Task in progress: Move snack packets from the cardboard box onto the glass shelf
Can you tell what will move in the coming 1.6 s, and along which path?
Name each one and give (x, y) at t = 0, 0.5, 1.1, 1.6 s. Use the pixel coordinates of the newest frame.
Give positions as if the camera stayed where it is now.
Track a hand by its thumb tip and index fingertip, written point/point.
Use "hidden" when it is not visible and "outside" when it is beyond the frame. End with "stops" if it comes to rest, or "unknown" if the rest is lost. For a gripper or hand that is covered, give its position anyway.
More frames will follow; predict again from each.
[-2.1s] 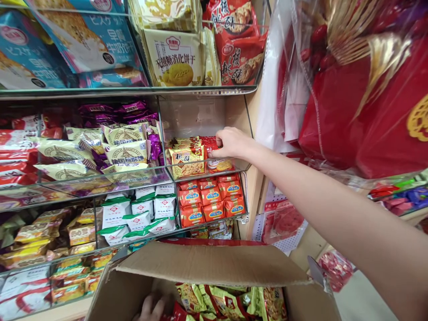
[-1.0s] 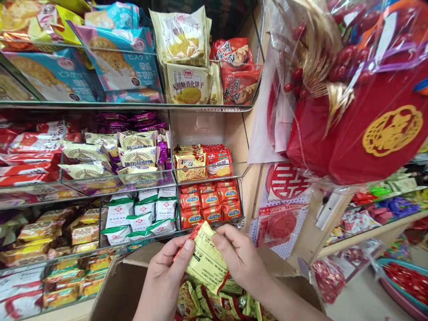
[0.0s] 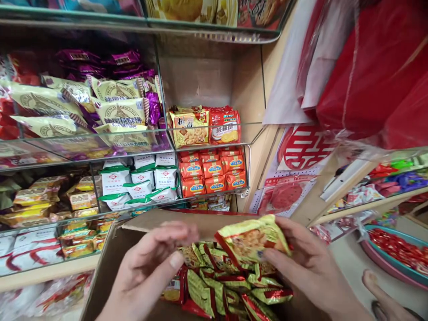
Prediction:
yellow walnut cookie packet with red edges: (253, 239) (274, 292) (253, 270) (253, 269)
left hand: (184, 250)/(187, 233) (207, 267)/(217, 260) (215, 259)/(220, 254) (184, 295)/(185, 301)
right hand: (265, 252)/(264, 221) (284, 299)/(268, 272) (259, 278)/(251, 262) (258, 262)/(253, 247)

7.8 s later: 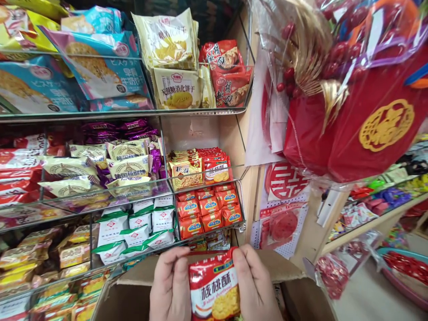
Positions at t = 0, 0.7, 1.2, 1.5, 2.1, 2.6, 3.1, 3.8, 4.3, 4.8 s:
red walnut cookie packet: (214, 288) (203, 248) (221, 168) (216, 158) (214, 167) (216, 167) (208, 158) (211, 214) (208, 200) (215, 161)
left hand: (184, 259)/(183, 254) (182, 226)/(184, 217) (183, 232)/(181, 219) (190, 238)/(187, 222) (199, 243)/(202, 231) (203, 246)/(207, 235) (175, 220)/(167, 195) (197, 227)/(195, 216) (198, 211)/(186, 221) (206, 166)/(205, 153)
right hand: (236, 251)/(236, 274) (218, 231)/(217, 219) (231, 174)/(226, 153) (224, 154)/(221, 141) (218, 167)/(216, 159) (218, 166)/(216, 161) (211, 160)/(206, 154) (213, 211)/(211, 205) (214, 195)/(210, 194) (221, 160)/(214, 158)

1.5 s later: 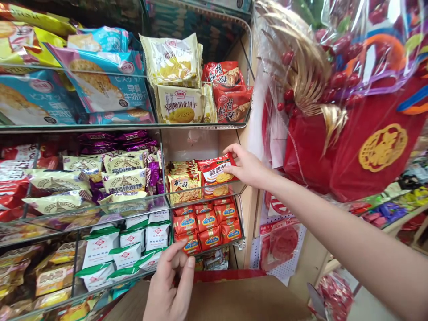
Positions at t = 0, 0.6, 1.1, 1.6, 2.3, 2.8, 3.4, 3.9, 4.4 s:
red walnut cookie packet: (217, 172) (215, 180) (216, 181) (211, 176) (212, 236) (209, 219) (216, 175) (217, 178) (216, 179)
left hand: (188, 261)/(186, 243) (198, 267)/(201, 253) (202, 271)/(207, 258) (174, 243)/(166, 215) (198, 252)/(194, 238) (198, 232)/(185, 243) (207, 180)/(206, 166) (210, 177)/(209, 173) (208, 175)/(206, 177)
right hand: (225, 168)/(223, 155) (219, 180)/(216, 172) (219, 180)/(217, 174) (214, 178)/(208, 171) (215, 233)/(212, 225) (216, 215)/(211, 213) (222, 174)/(215, 171) (220, 179)/(214, 173) (227, 175)/(222, 169)

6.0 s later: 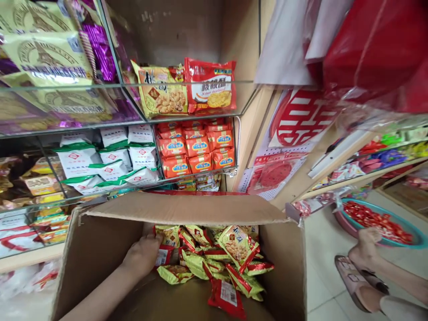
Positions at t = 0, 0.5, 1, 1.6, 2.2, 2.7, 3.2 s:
yellow walnut cookie packet with red edges: (238, 246) (238, 246) (238, 246) (227, 245) (222, 245) (196, 261) (201, 270)
red walnut cookie packet: (161, 256) hidden hidden (227, 243) (159, 247) (167, 255) hidden

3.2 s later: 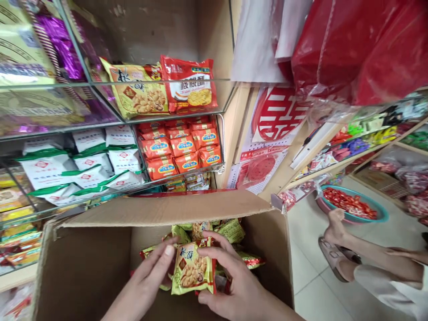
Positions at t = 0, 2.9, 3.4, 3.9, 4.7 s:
yellow walnut cookie packet with red edges: (193, 267) hidden hidden (128, 45) (128, 45)
right hand: (207, 301)/(197, 255) (136, 52)/(127, 30) (133, 44)/(135, 31) (110, 43)/(125, 43) (205, 228)/(202, 222)

